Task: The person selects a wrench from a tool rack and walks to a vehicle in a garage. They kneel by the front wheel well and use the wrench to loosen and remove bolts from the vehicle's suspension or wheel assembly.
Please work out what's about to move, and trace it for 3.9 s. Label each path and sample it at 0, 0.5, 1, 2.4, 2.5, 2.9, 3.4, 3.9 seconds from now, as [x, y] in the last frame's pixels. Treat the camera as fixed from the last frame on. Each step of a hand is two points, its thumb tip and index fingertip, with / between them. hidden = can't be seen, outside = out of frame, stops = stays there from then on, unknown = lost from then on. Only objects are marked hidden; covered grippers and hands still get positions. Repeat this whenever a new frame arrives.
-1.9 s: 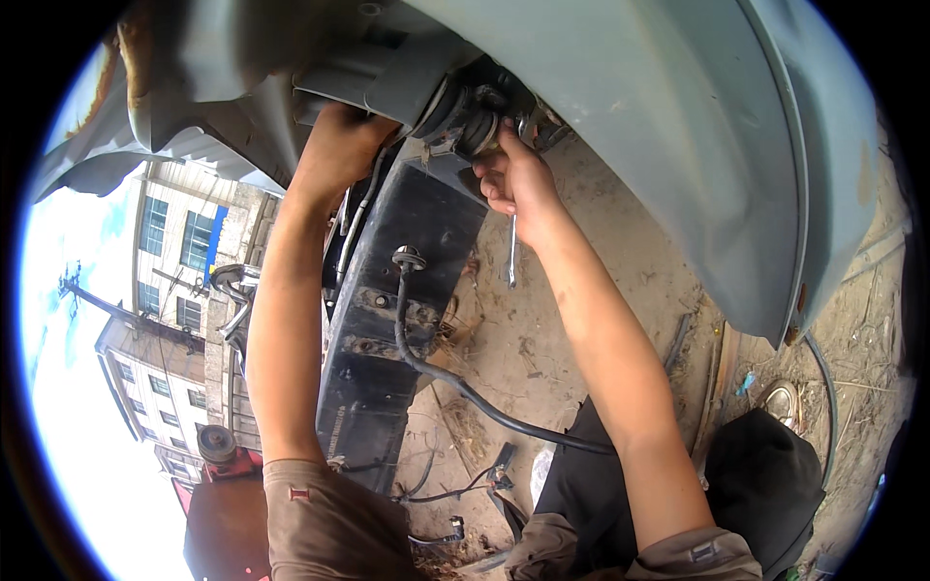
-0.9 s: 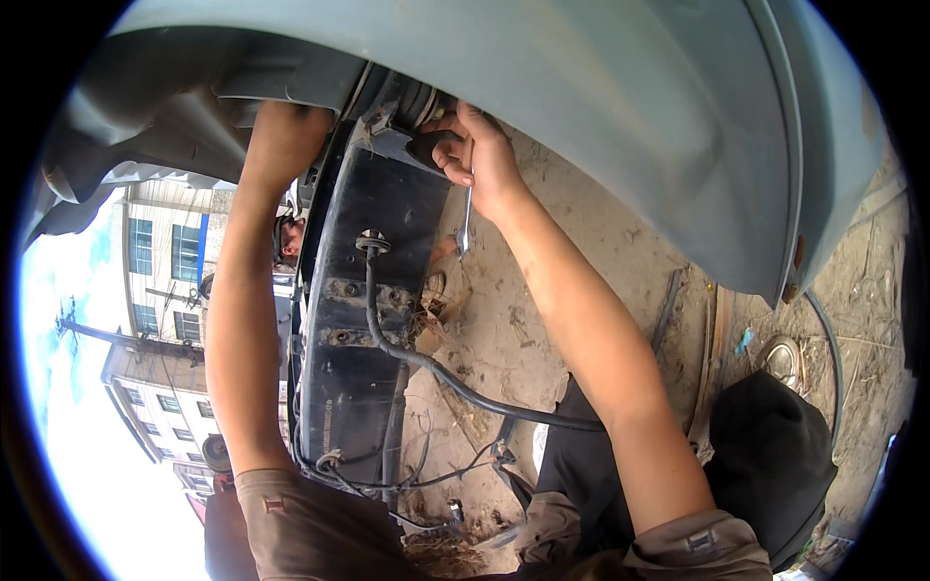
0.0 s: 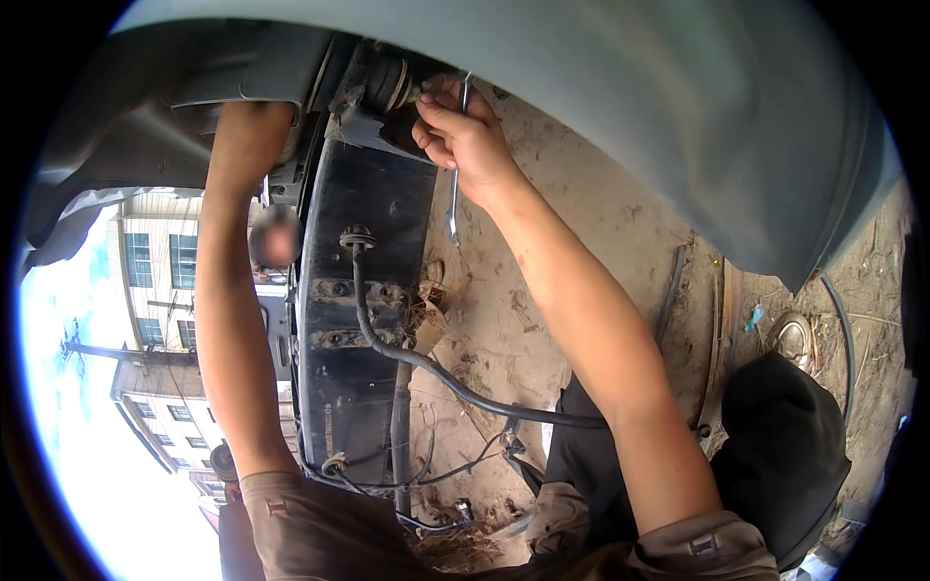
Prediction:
silver combination wrench: [458, 160] [466, 135] [452, 157] [485, 130] [484, 121] [474, 112] [471, 103] [468, 94]
left hand: [281, 95]/[285, 84] [288, 69]/[282, 70] [279, 79]/[275, 77] [303, 67]/[305, 45] [314, 62]/[317, 48] [316, 68]/[314, 49] [304, 76]/[304, 69] [308, 77]/[304, 55]
right hand: [445, 93]/[434, 102] [426, 81]/[425, 91] [415, 82]/[414, 100] [429, 90]/[435, 97] [437, 88]/[444, 96] [414, 71]/[431, 53] [417, 79]/[429, 43] [414, 76]/[418, 49]

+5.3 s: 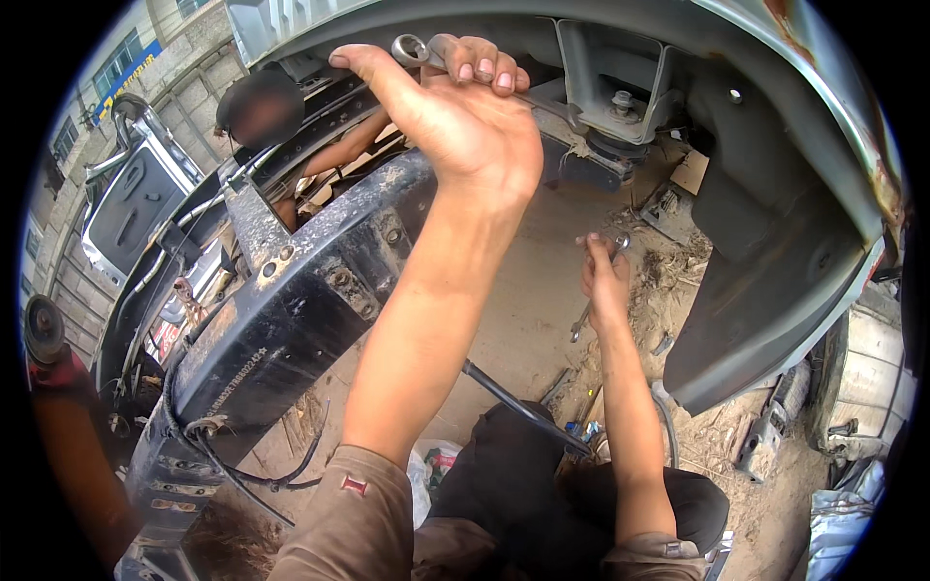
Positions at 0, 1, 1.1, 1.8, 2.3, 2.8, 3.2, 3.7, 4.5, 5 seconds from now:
silver combination wrench: [599, 290] hidden hidden hidden hidden [516, 384] [512, 393] hidden hidden hidden
silver combination wrench: [443, 58] [536, 117] [528, 134] [562, 152] [598, 147] [579, 121] [586, 121] [593, 137] [609, 145] [578, 125]
left hand: [331, 77]/[454, 78] [447, 140]/[489, 132] [445, 154]/[483, 151] [528, 165]/[530, 159] [588, 163]/[574, 194] [562, 126]/[535, 154] [578, 121]/[550, 155] [575, 149]/[563, 184] [588, 157]/[587, 194] [568, 136]/[560, 170]
right hand: [594, 236]/[583, 248] [549, 349]/[549, 338] [534, 367]/[535, 354] [515, 372]/[516, 370] [499, 384]/[496, 376] [503, 395]/[507, 394] [499, 403]/[504, 401] [479, 410]/[485, 407] [466, 409]/[466, 401] [503, 419]/[509, 415]

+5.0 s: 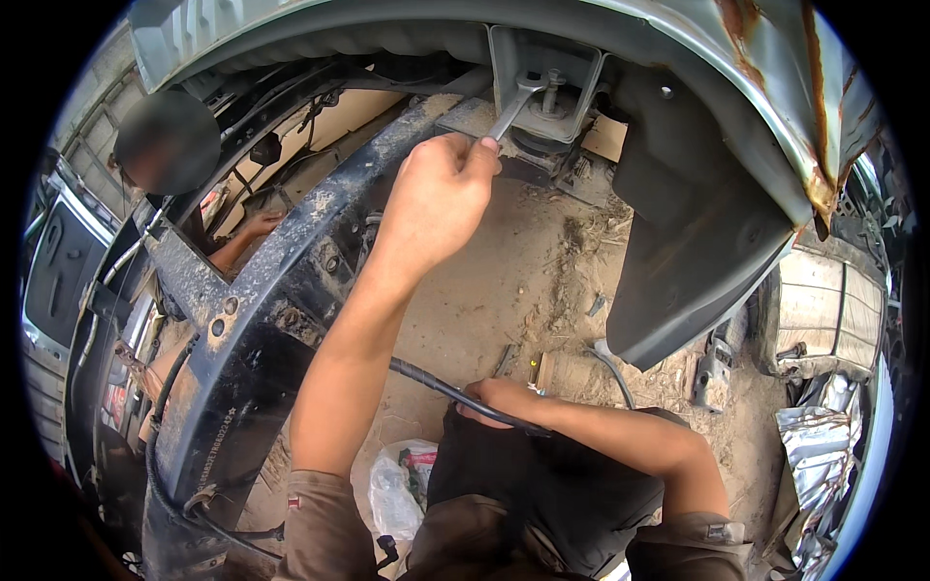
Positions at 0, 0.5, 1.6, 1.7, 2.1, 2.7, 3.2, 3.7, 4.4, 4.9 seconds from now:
silver combination wrench: hidden [463, 421] [461, 421] [453, 433] [454, 436] [456, 432] [461, 433] [467, 433] [612, 291] [570, 310]
silver combination wrench: [500, 126] [509, 118] [494, 125] [492, 137] [517, 121] [528, 124] [516, 112] [516, 194] [555, 303] [536, 331]
long steel bolt with washer: [554, 90] [548, 87] [545, 80] [545, 80] [544, 76] [547, 73] [533, 71] [533, 72] [533, 59] [523, 122]
left hand: [492, 141]/[484, 172] [501, 121]/[470, 158] [477, 144]/[460, 190] [484, 144]/[464, 177] [504, 139]/[495, 190] [521, 140]/[510, 190] [506, 130]/[508, 172] [499, 208]/[466, 203] [521, 122]/[546, 100] [511, 111]/[520, 98]
right hand: [464, 411]/[467, 405] [464, 430]/[469, 424] [465, 428]/[464, 418] [458, 444]/[458, 433] [458, 445]/[460, 438] [459, 442]/[463, 431] [475, 432]/[477, 422] [471, 440]/[474, 430] [583, 271]/[552, 296] [543, 302]/[527, 329]

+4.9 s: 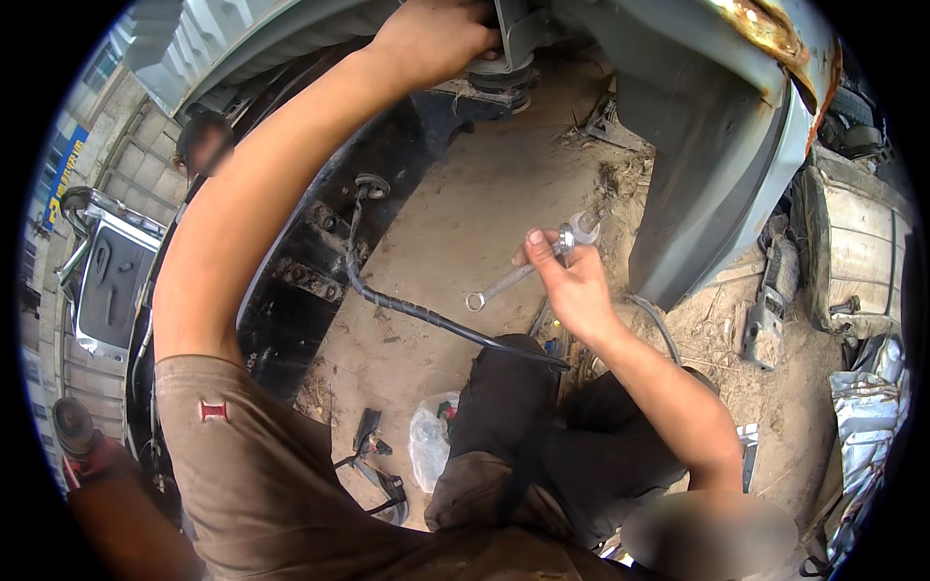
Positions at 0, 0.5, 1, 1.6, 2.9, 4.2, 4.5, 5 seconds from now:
silver combination wrench: [564, 244] [540, 258] [543, 243] [475, 266] [453, 383] [452, 371] [447, 354] [429, 311]
silver combination wrench: [529, 267] [514, 277] [504, 263] [484, 287] [414, 407] [437, 410] [468, 385] [461, 310]
long steel bolt with washer: [456, 65] [453, 135] [451, 211] [428, 334] [436, 437] hidden hidden hidden
left hand: [468, 59]/[477, 45] [453, 73]/[454, 48] [415, 179]/[458, 187] [410, 323]/[443, 334] [418, 447]/[429, 424] outside [478, 521]/[476, 529] [504, 352]/[498, 352]
right hand: [529, 237]/[523, 267] [508, 249]/[512, 279] [496, 231]/[508, 244] [464, 269]/[479, 275] [405, 387]/[416, 404] [418, 389]/[431, 405] [435, 377]/[459, 379] [425, 326]/[448, 315]

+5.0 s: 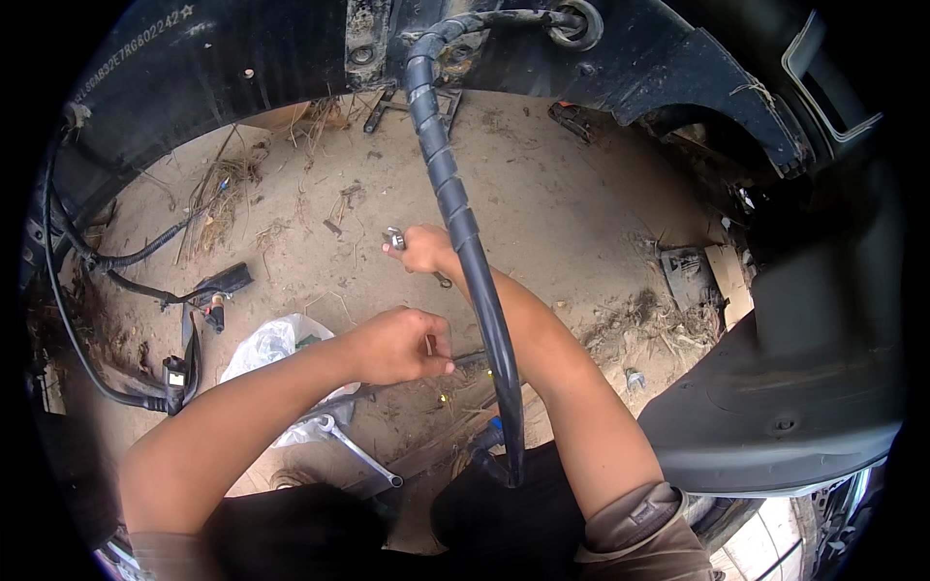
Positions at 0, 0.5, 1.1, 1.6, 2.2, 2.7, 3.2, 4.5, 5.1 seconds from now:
silver combination wrench: [398, 240] [450, 304] [417, 338] [416, 312] [463, 310] stops
silver combination wrench: [433, 272] hidden hidden hidden [427, 326] stops
black hose with blue connector: [458, 218] [329, 175] [275, 125] [335, 119] [368, 128] [324, 156] [285, 233] [452, 176] [403, 248]
left hand: [446, 365]/[438, 357] [507, 400]/[529, 455] [311, 312]/[342, 366] [373, 281]/[383, 305] [382, 277]/[388, 305] [367, 263]/[376, 283] [393, 247]/[391, 257] [450, 254]/[457, 262] [441, 250]/[439, 241]
right hand: [384, 247]/[415, 263] [447, 318]/[462, 313] [429, 348]/[429, 339] [425, 322]/[426, 312] [434, 259]/[433, 259] [423, 362]/[418, 318] [418, 362]/[416, 325] [433, 354]/[433, 342] [428, 367]/[429, 351]

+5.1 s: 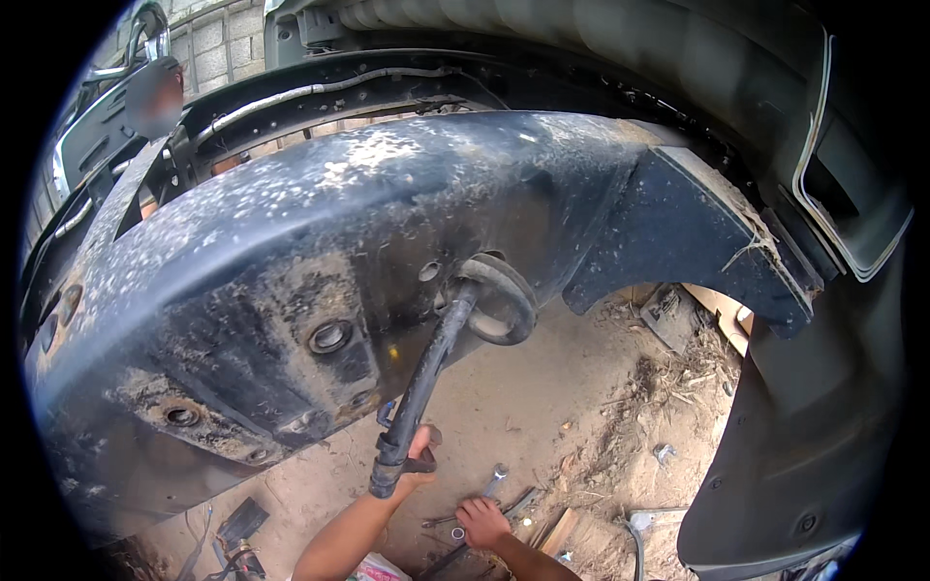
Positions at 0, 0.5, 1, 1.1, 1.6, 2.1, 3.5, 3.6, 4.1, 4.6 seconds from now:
black hose with blue connector: [395, 443] [339, 494] [365, 480] [375, 478] [397, 431] [406, 409] [308, 451] [313, 446] [311, 430] [303, 421]
left hand: [433, 451]/[427, 443] [448, 449]/[440, 442] [450, 439]/[442, 438] [446, 439]/[439, 437] [438, 438]/[444, 431] [438, 439]/[433, 428] [415, 431]/[415, 404] [417, 427]/[417, 399] [415, 427]/[409, 399] [431, 420]/[424, 398]

